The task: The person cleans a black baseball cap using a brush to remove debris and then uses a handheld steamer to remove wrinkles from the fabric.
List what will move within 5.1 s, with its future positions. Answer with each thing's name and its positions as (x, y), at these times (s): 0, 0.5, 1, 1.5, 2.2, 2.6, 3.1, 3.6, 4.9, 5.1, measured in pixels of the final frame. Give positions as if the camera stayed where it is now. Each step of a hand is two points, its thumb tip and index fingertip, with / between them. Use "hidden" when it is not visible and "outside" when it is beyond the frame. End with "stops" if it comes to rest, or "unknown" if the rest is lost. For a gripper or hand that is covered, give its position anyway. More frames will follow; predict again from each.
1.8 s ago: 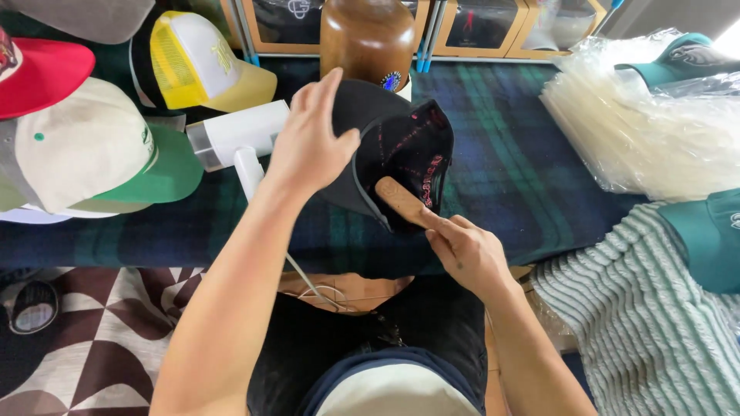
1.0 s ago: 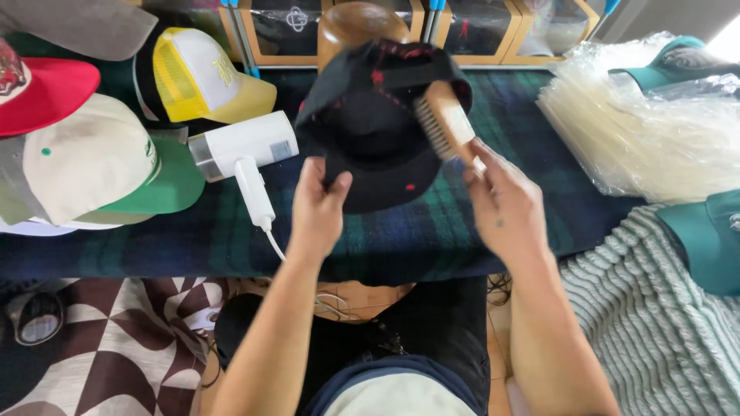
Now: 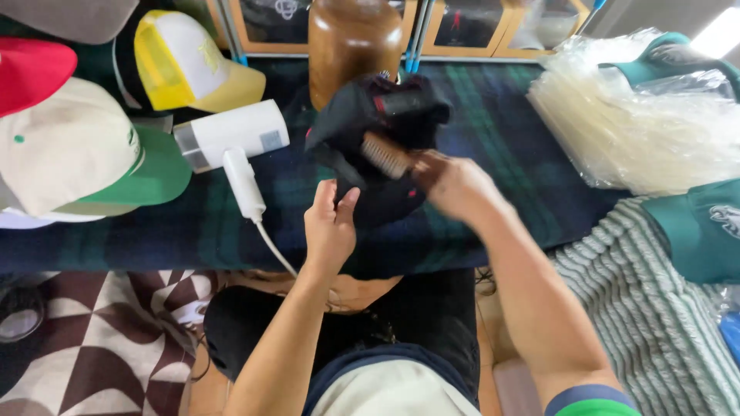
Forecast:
black baseball cap with red logo: (376, 144) (348, 146) (365, 145) (359, 149) (362, 150) (370, 155) (394, 172) (409, 173) (384, 152) (367, 167)
wooden bristle brush: (399, 159) (426, 186) (381, 209) (427, 185) (419, 176) (444, 166) (439, 167) (406, 168) (352, 161) (382, 117)
left hand: (350, 195)/(346, 185) (350, 200)/(343, 185) (350, 198)/(346, 188) (332, 200)/(327, 191) (335, 201)/(327, 190) (337, 203)/(332, 191) (341, 172)/(335, 162) (345, 174)/(344, 150) (355, 213)/(344, 193) (355, 219)/(341, 199)
right hand: (417, 167)/(414, 170) (436, 223)/(445, 206) (403, 235)/(403, 209) (444, 212)/(450, 200) (437, 201)/(439, 187) (455, 191)/(464, 175) (450, 209)/(446, 196) (416, 205)/(421, 195) (374, 183)/(383, 175) (401, 150)/(410, 135)

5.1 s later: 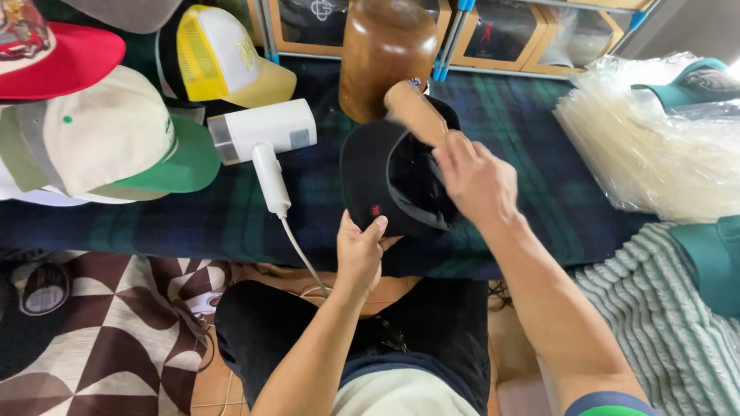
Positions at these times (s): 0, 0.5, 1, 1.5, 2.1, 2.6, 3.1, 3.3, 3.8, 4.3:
black baseball cap with red logo: (399, 168) (417, 159) (396, 159) (383, 169) (409, 158) (388, 156) (402, 154) (410, 155) (421, 129) (437, 116)
wooden bristle brush: (422, 119) (373, 170) (418, 186) (397, 214) (408, 193) (439, 187) (406, 193) (479, 174) (453, 194) (463, 197)
left hand: (382, 218)/(369, 197) (383, 222)/(372, 200) (374, 214)/(353, 198) (355, 237)/(352, 227) (359, 217)/(359, 219) (330, 188)/(329, 184) (344, 185)/(341, 185) (347, 179)/(343, 175) (399, 163)/(391, 157) (414, 81)/(404, 85)
right hand: (438, 153)/(448, 139) (401, 186)/(406, 182) (445, 218)/(443, 200) (417, 243)/(414, 233) (419, 218)/(413, 199) (452, 211)/(447, 201) (471, 193)/(470, 175) (489, 201)/(488, 181) (473, 224)/(470, 202) (484, 236)/(480, 212)

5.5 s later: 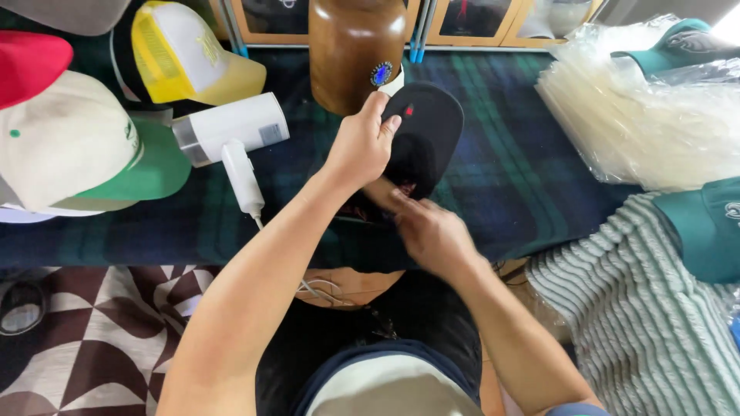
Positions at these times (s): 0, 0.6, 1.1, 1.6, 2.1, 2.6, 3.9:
black baseball cap with red logo: (410, 148) (415, 156) (359, 110) (369, 156) (369, 166) (360, 175) (370, 151)
wooden bristle brush: (387, 196) (382, 214) (425, 173) (409, 186) (376, 157) (343, 189) (429, 146)
left hand: (397, 117)/(394, 101) (397, 119)/(395, 111) (345, 184)/(305, 172) (327, 178)/(299, 157) (343, 222)/(337, 216) (336, 228)/(334, 222) (341, 108)/(347, 84)
right hand: (399, 221)/(389, 201) (395, 233)/(384, 217) (447, 211)/(445, 185) (429, 214)/(426, 194) (413, 191)/(401, 169) (366, 211)/(369, 206) (440, 173)/(437, 158)

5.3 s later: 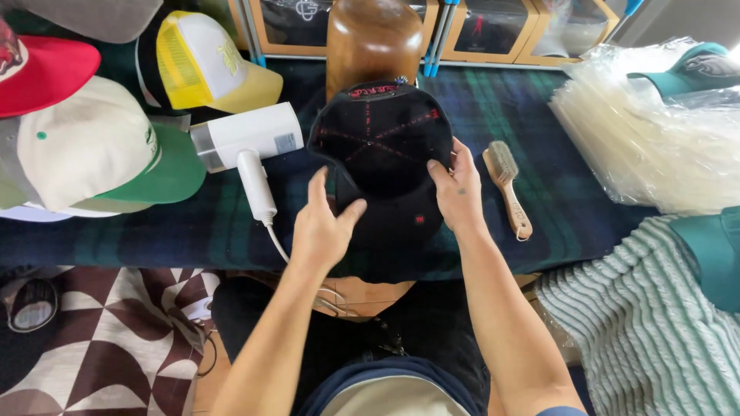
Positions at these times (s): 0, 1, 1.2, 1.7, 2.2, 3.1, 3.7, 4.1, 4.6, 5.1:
black baseball cap with red logo: (384, 168) (384, 166) (384, 163) (385, 161) (385, 167) (387, 175) (375, 174) (376, 184) (382, 179) (382, 173)
white curved cap insert: hidden (408, 85) (408, 81) (410, 82) (513, 68) (381, 171) (391, 164) (388, 168) (403, 168) (407, 175)
left hand: (361, 203)/(325, 172) (347, 204)/(327, 180) (351, 199)/(329, 176) (349, 199)/(328, 174) (345, 205)/(319, 177) (362, 185)/(356, 186) (354, 198)/(346, 174) (348, 168)/(345, 157) (356, 165)/(356, 171) (378, 193)/(378, 181)
right hand: (433, 162)/(445, 138) (406, 107)/(421, 94) (417, 123)/(429, 109) (421, 94)/(432, 83) (528, 90)/(537, 61) (404, 154)/(404, 157) (363, 217)/(382, 217) (359, 222)/(360, 217) (365, 208)/(366, 197) (423, 188)/(439, 182)

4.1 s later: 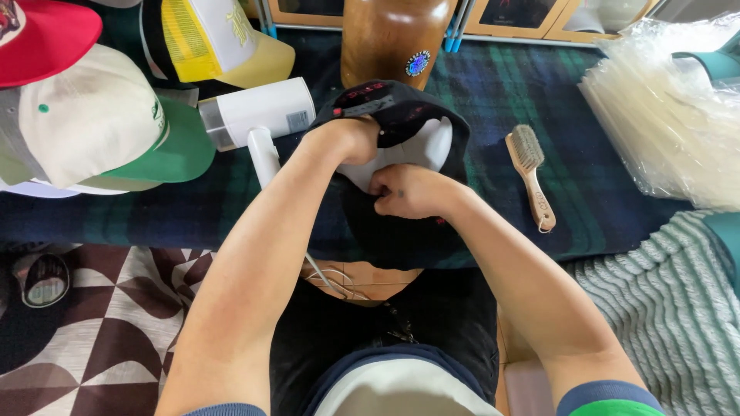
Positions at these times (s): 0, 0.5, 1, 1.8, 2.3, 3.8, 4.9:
black baseball cap with red logo: (393, 168) (400, 163) (401, 156) (404, 164) (399, 162) (399, 171) (438, 111)
white curved cap insert: (407, 150) (423, 151) (427, 159) (424, 169) (417, 176) (401, 183) hidden
left hand: (364, 150)/(361, 137) (373, 146)/(372, 152) (396, 177)/(395, 164) (398, 182)/(395, 172) (411, 204)/(396, 177) (390, 223)/(371, 187) (439, 268)/(437, 243)
right hand: (374, 207)/(375, 201) (382, 193)/(382, 181) (444, 173)/(462, 168) (448, 165)/(457, 165) (430, 176)/(441, 162) (397, 227)/(424, 189) (485, 71)/(443, 27)

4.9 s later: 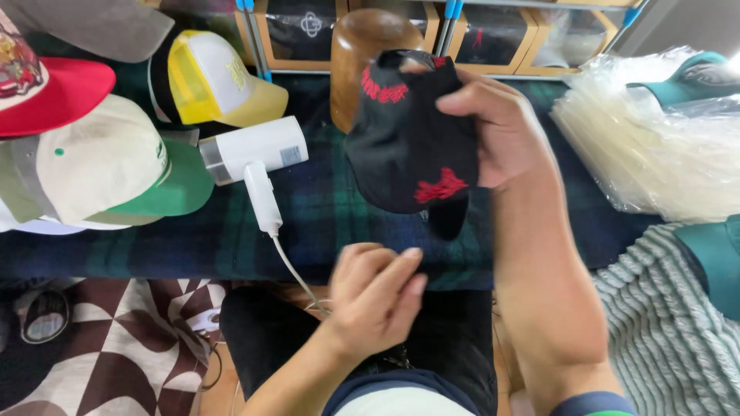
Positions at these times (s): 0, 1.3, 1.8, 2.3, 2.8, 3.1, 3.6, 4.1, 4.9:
black baseball cap with red logo: (410, 139) (383, 63) (381, 80) (397, 115) (395, 151) (390, 148) (388, 154) (387, 156) (392, 151)
left hand: (418, 277)/(415, 254) (339, 3)/outside (334, 20)/(349, 45) (324, 55)/(328, 62) (322, 100)/(333, 109) (324, 156)/(317, 150) (326, 122)/(314, 102) (332, 89)/(341, 83) (333, 175)/(318, 148)
right hand: (447, 104)/(411, 70) (410, 15)/(401, 7) (436, 43)/(416, 52) (467, 69)/(453, 67) (458, 110)/(452, 104) (464, 140)/(458, 137) (458, 116)/(457, 98) (437, 75)/(413, 97) (502, 203)/(532, 181)

